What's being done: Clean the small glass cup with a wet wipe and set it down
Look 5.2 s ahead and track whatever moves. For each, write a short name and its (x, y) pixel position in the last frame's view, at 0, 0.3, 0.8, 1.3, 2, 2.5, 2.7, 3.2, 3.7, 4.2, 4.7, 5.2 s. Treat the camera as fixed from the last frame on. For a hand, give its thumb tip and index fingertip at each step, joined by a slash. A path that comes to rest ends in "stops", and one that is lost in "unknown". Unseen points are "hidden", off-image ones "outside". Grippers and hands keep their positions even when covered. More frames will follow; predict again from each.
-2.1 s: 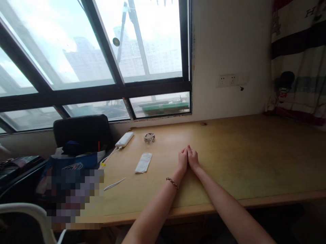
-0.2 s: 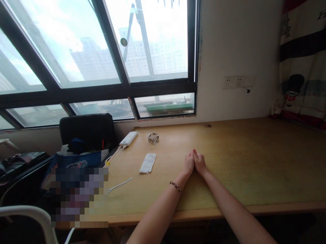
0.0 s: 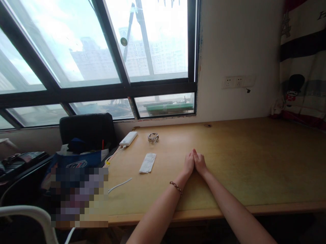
white wet wipe: (148, 163) (148, 163) (148, 163) (148, 163) (148, 163) (147, 164) (160, 158) (186, 155) (188, 150) (191, 148) (194, 151) (193, 152)
left hand: (194, 151)/(197, 157) (194, 152)/(197, 157) (195, 151)/(196, 158) (195, 151)/(197, 158) (194, 151)/(197, 158) (167, 151)/(159, 149) (178, 152)/(172, 146) (183, 155)/(183, 154) (189, 149)/(190, 152) (192, 150)/(194, 153) (187, 147)/(188, 148) (188, 148)/(189, 149)
right hand: (194, 151)/(190, 159) (193, 151)/(190, 159) (193, 151)/(191, 160) (193, 151)/(191, 159) (194, 151)/(191, 160) (196, 150)/(195, 161) (196, 149)/(195, 160) (202, 146)/(198, 156) (194, 149)/(193, 152) (194, 149)/(193, 152) (201, 146)/(198, 147) (199, 148)/(198, 147)

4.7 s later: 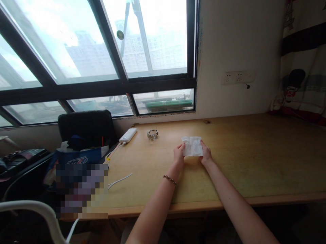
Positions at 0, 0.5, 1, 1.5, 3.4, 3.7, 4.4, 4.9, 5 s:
white wet wipe: (193, 146) (192, 147) (195, 147) (194, 146) (195, 140) (200, 142) (196, 144) (193, 139) (192, 140)
small glass cup: (153, 135) (153, 135) (153, 135) (153, 135) (155, 132) (161, 130) (192, 142) (183, 142) (182, 142)
left hand: (186, 143)/(187, 144) (187, 143)/(188, 145) (192, 145)/(191, 141) (186, 142)/(189, 144) (158, 134)/(156, 135) (167, 135)/(165, 136) (191, 150)/(183, 142) (185, 147)/(180, 146) (185, 147)/(179, 146)

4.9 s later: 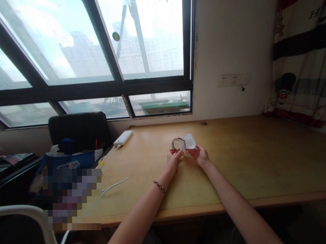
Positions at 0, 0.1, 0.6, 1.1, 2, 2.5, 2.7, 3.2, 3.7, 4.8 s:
white wet wipe: (188, 142) (188, 143) (189, 149) (189, 152) (189, 158) (190, 159) (189, 160) (188, 162) (190, 159) (191, 161)
small glass cup: (178, 145) (178, 145) (185, 148) (186, 149) (183, 153) (188, 150) (187, 149) (186, 153) (187, 149) (188, 152)
left hand: (182, 150)/(176, 149) (181, 150)/(175, 149) (189, 155)/(181, 151) (190, 156)/(185, 150) (181, 151)/(182, 153) (188, 153)/(189, 150) (186, 151)/(188, 150) (179, 147)/(186, 153) (189, 154)/(190, 153) (188, 154)/(190, 152)
right hand: (196, 144)/(191, 144) (193, 146)/(190, 145) (188, 149)/(187, 152) (190, 148)/(190, 151) (189, 148)/(190, 155) (192, 146)/(190, 153) (189, 147)/(190, 153) (188, 150)/(189, 152) (190, 148)/(191, 153) (189, 150)/(192, 154)

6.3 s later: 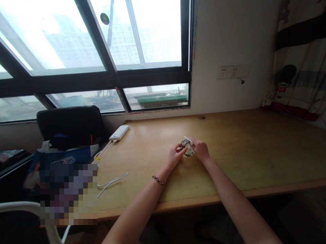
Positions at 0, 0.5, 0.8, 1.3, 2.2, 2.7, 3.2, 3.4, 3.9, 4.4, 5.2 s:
white wet wipe: (190, 144) (190, 150) (188, 142) (190, 151) (186, 144) (179, 136) (183, 138) (185, 139) (182, 153) (176, 140) (184, 149)
small glass cup: (187, 148) (186, 144) (185, 145) (187, 142) (186, 145) (182, 141) (184, 146) (187, 147) (183, 142) (179, 143) (188, 141)
left hand: (187, 149)/(186, 146) (188, 150)/(184, 144) (188, 151)/(185, 148) (188, 150)/(185, 141) (180, 143)/(183, 141) (178, 143)/(178, 141) (179, 144)/(181, 141) (184, 148)/(188, 143) (178, 142)/(182, 142) (181, 143)/(181, 139) (183, 146)/(183, 142)
right hand: (191, 142)/(189, 140) (190, 142)/(190, 143) (192, 141)/(192, 140) (185, 145)/(183, 144) (188, 142)/(186, 141) (189, 141)/(186, 139) (188, 144)/(186, 143) (187, 145)/(186, 144) (188, 143)/(187, 141) (185, 143)/(183, 140) (196, 139)/(195, 140)

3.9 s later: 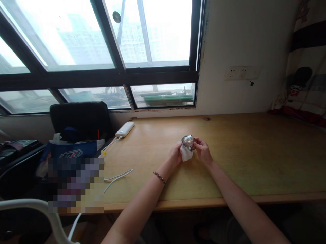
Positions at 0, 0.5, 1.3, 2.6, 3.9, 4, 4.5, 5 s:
white wet wipe: (186, 152) (182, 140) (189, 148) (189, 143) (193, 142) stops
small glass cup: (188, 142) (184, 142) (194, 141) (198, 139) (201, 138) (202, 138) (203, 142) (203, 143)
left hand: (183, 142)/(187, 142) (187, 143)/(186, 139) (188, 146)/(189, 141) (186, 150)/(189, 139) (191, 153)/(202, 149) (191, 152)/(201, 148) stops
right hand: (194, 143)/(192, 142) (191, 143)/(188, 140) (202, 139)/(200, 141) (205, 138)/(205, 138) (207, 139)/(206, 138) (207, 139)/(206, 138) (204, 140)/(202, 139) (203, 140)/(202, 140)

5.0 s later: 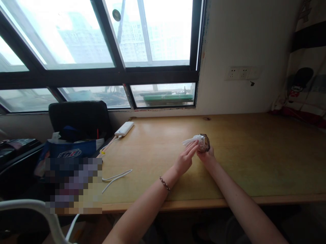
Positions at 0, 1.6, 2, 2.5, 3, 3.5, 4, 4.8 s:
white wet wipe: (192, 141) (194, 144) (190, 143) (193, 145) (186, 140) (187, 144) (184, 151) (181, 150)
small glass cup: (203, 143) hidden (197, 143) (197, 143) (196, 142) (195, 141) (193, 139) (186, 141)
left hand: (192, 153)/(200, 146) (192, 157)/(203, 150) (189, 155)/(199, 147) (191, 157)/(202, 151) (187, 152)/(196, 143) (186, 151)/(191, 142) (186, 147)/(187, 140) (182, 142)/(182, 139)

